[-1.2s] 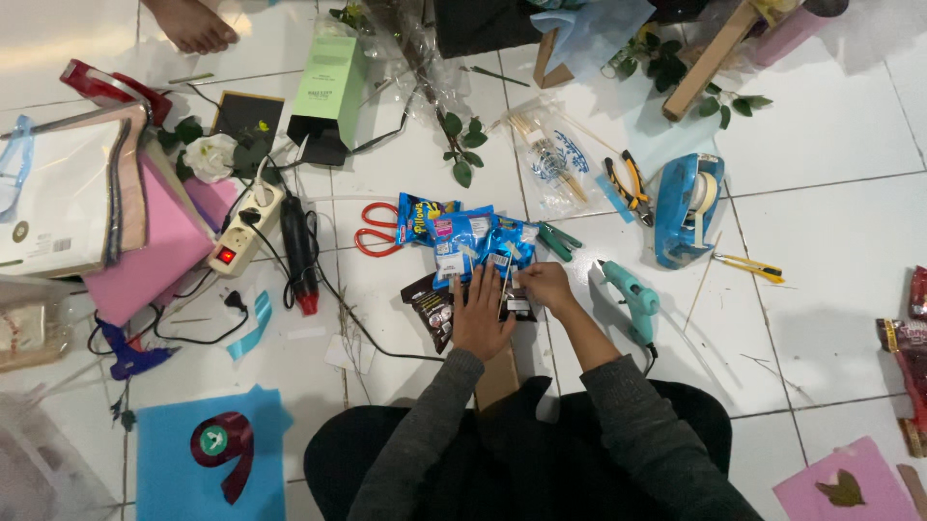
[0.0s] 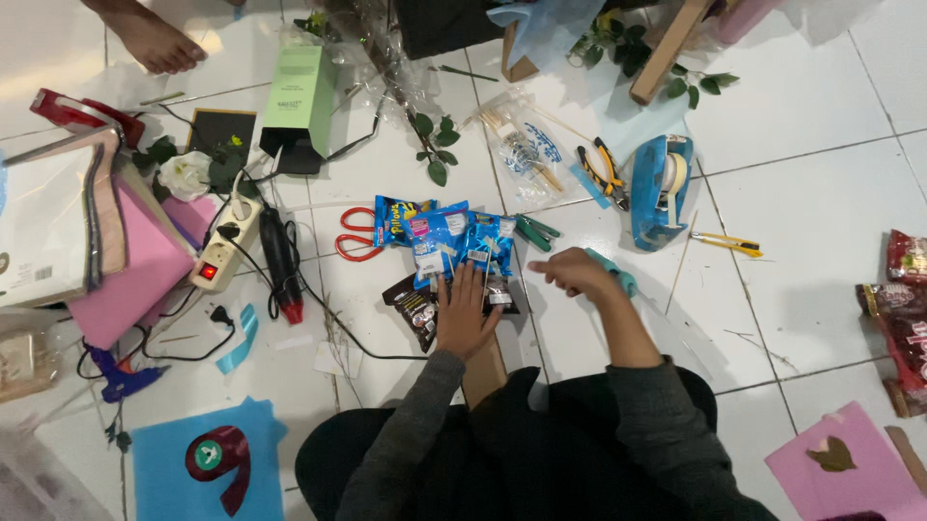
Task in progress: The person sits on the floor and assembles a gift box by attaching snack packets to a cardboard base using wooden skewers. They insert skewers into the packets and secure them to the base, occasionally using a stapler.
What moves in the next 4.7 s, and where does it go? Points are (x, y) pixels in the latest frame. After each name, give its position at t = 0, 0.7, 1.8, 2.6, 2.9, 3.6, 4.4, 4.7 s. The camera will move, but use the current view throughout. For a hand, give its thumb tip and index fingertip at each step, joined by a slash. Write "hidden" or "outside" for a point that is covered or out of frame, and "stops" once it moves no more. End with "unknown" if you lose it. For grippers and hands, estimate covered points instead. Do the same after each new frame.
right hand: (530, 266)/(549, 281) (506, 272)/(504, 273) (494, 269)/(502, 277) (501, 261)/(510, 274) (493, 266)/(503, 279) (490, 273)/(501, 279) (495, 272)/(509, 286) (497, 269)/(515, 276)

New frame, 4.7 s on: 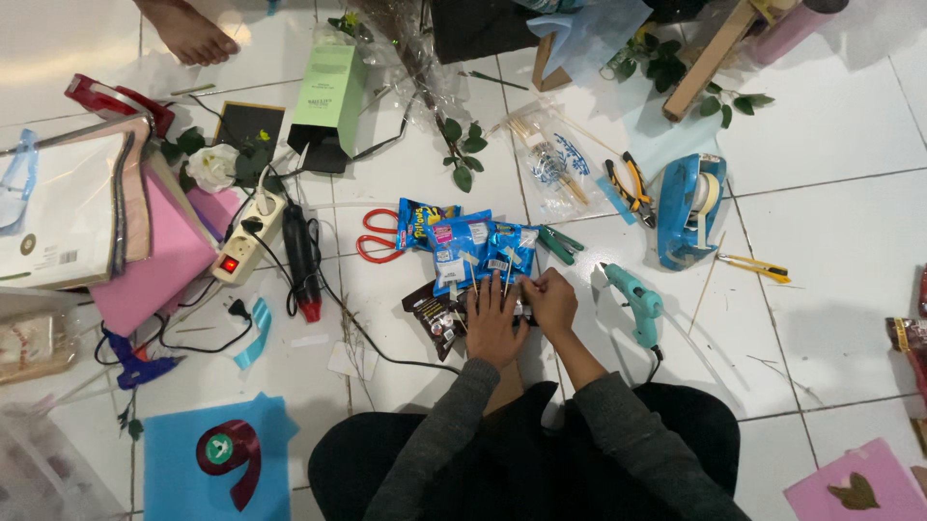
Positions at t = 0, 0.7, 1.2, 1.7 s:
blue and yellow Pillows snack packet: (424, 224) (424, 224) (426, 228) (370, 200)
left hand: (524, 320)/(515, 287) (525, 323)/(517, 297) (428, 266)/(420, 247) (359, 218)/(346, 194)
right hand: (520, 280)/(538, 288) (588, 259)/(594, 269) (479, 348)/(481, 345) (461, 355)/(481, 344)

